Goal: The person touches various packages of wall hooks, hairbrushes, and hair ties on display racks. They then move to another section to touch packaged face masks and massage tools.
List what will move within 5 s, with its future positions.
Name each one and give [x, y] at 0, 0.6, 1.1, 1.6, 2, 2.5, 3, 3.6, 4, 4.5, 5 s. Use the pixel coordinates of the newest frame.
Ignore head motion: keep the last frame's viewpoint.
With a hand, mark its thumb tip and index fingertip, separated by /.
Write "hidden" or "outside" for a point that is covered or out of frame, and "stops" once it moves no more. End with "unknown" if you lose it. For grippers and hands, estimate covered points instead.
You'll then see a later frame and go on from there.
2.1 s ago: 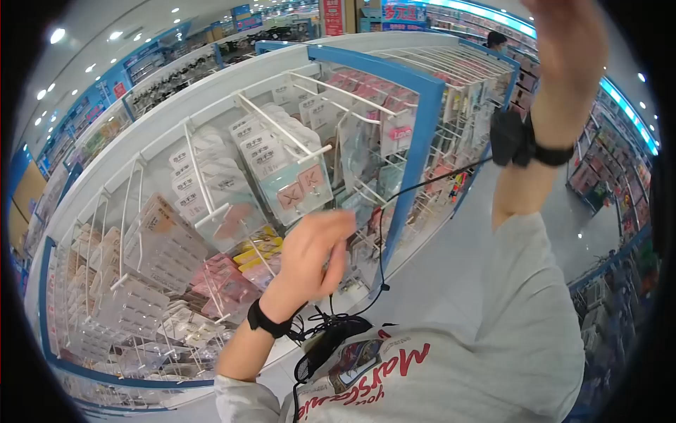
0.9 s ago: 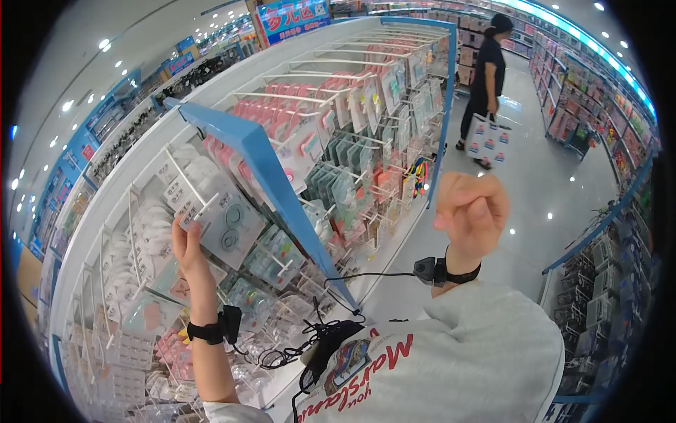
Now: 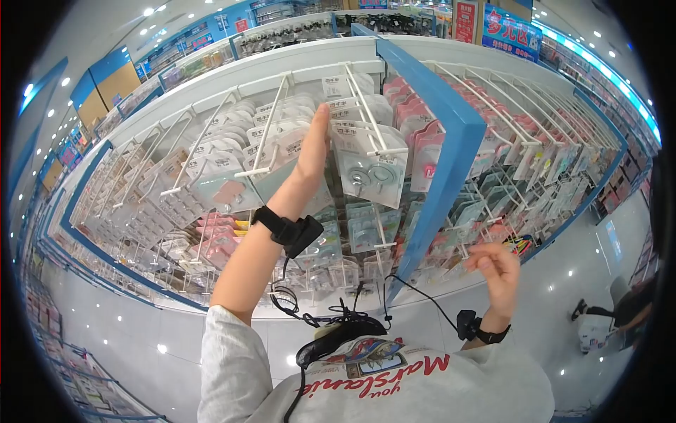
pale green pack of ring hooks: [372, 169] [372, 171] [375, 171] [375, 170] [375, 166] [347, 190] [347, 190] [347, 190] [347, 190] hidden hidden
left hand: [324, 106]/[330, 103] [336, 125]/[325, 111] [339, 125]/[324, 110] [339, 117]/[322, 101] [362, 162]/[329, 114] [237, 320]/[201, 276] [134, 308]/[134, 298] [103, 286]/[100, 278] [85, 371]/[77, 361] [169, 377]/[170, 364] [186, 384]/[189, 377]
right hand: [482, 257]/[474, 250] [474, 258]/[468, 253] [475, 254]/[468, 250] [474, 255]/[468, 251] [464, 259]/[459, 254] [386, 298]/[381, 289] [305, 334]/[304, 316] [371, 280]/[370, 272] [394, 289]/[396, 285] [391, 283]/[390, 279] [391, 281]/[392, 279]

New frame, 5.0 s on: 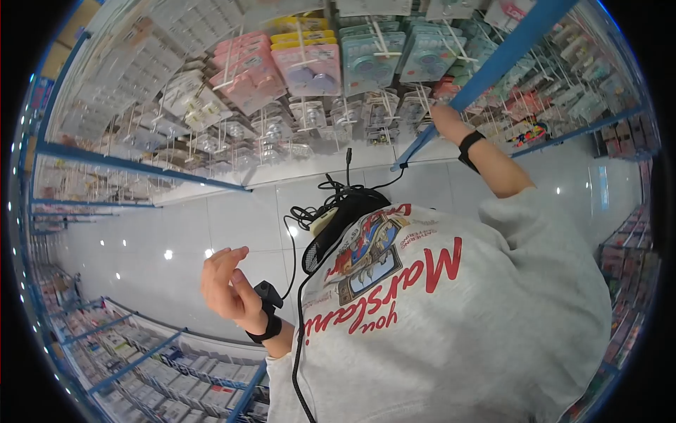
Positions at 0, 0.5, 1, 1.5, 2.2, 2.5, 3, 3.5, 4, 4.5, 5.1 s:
left hand: [234, 266]/[235, 253] [140, 304]/[139, 295] unknown
right hand: [438, 118]/[438, 117] [323, 190]/[315, 182] [222, 331]/[201, 333] [215, 357]/[215, 360] [128, 302]/[129, 300] [119, 305]/[119, 302] [111, 292]/[112, 291] [93, 265]/[95, 264] [83, 262]/[83, 260] [87, 266]/[88, 265] [89, 274]/[90, 271]

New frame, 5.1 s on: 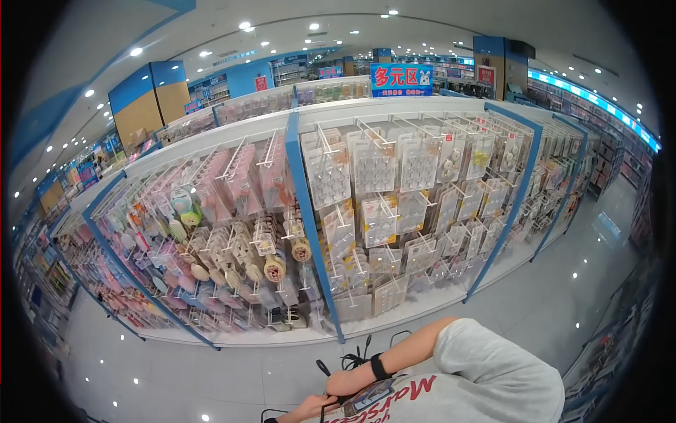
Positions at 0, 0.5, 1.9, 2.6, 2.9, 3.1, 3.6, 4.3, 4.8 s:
white pack of clear wall hooks: [330, 177] [330, 177] [330, 177] [326, 176] [328, 178] [332, 181] [335, 186] [333, 191] [329, 182]
left hand: [337, 406]/[337, 400] [330, 408]/[326, 407] [303, 284]/[302, 270] [316, 171]/[304, 167] [303, 170]/[304, 171] [304, 169]/[306, 171] [306, 171]/[308, 170] [310, 169]/[311, 169] [336, 167]/[308, 153]
right hand: [335, 396]/[337, 392] [330, 402]/[333, 401] [359, 245]/[352, 232] [353, 119]/[354, 113] [334, 135]/[334, 130] [333, 138]/[335, 132] [340, 142]/[340, 136] [333, 137]/[335, 133] [359, 113]/[358, 111]

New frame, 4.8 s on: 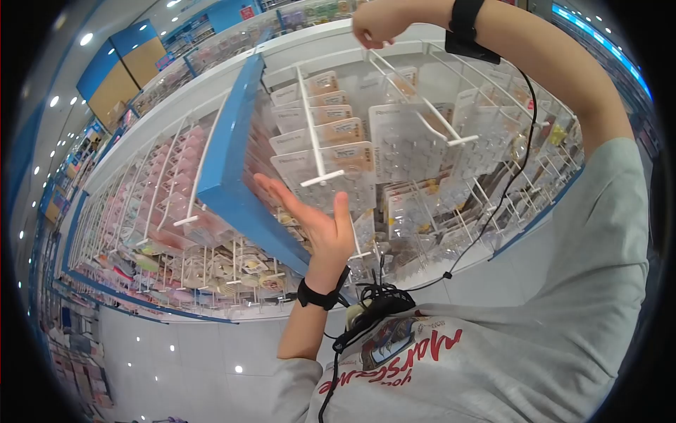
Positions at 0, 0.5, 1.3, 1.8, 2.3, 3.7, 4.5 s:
left hand: [337, 192]/[270, 177] [376, 240]/[359, 212] [356, 258]/[352, 237] unknown
right hand: [379, 48]/[375, 41] [410, 77]/[413, 75] [374, 15]/[372, 20] unknown

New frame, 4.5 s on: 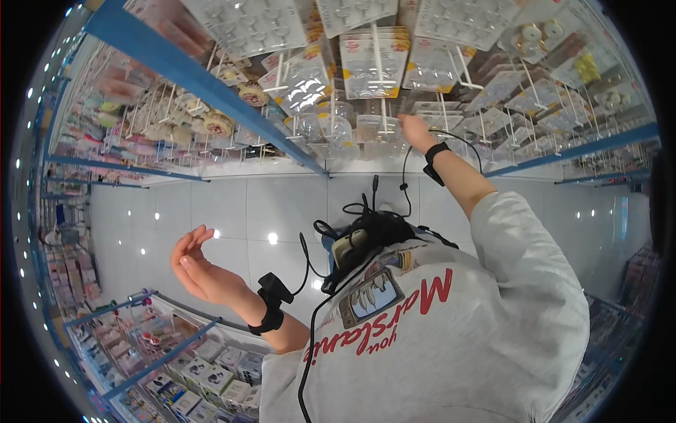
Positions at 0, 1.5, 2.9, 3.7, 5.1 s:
left hand: [183, 258]/[187, 233] [154, 263]/[155, 247] [143, 150]/[137, 138] [153, 123]/[156, 126] [96, 118]/[102, 101]
right hand: [403, 125]/[400, 121] [403, 199]/[402, 197] [195, 110]/[206, 99] [206, 166]/[205, 159] [91, 99]/[91, 78]

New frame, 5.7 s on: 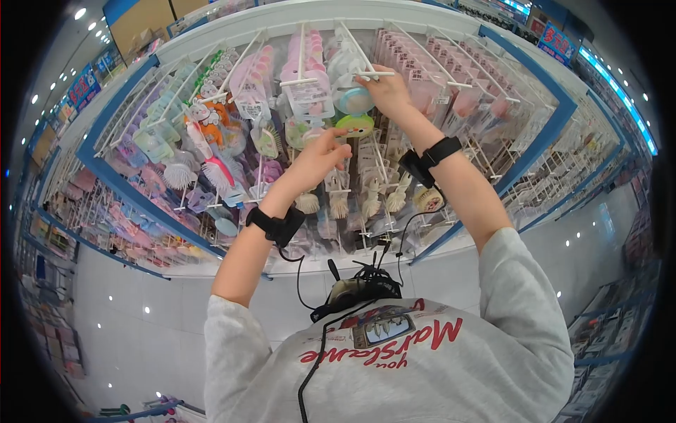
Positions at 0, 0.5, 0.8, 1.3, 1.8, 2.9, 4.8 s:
left hand: [347, 148]/[344, 133] [334, 188]/[334, 172] [332, 207]/[333, 189] [265, 216]/[267, 200] [225, 233]/[226, 219] [185, 300]/[183, 290] [201, 297]/[200, 285]
right hand: [358, 78]/[361, 74] [365, 87]/[368, 85] [376, 102]/[378, 88] [466, 211]/[460, 190] [438, 12]/[430, 7] [351, 49]/[347, 47] [372, 34]/[376, 28]

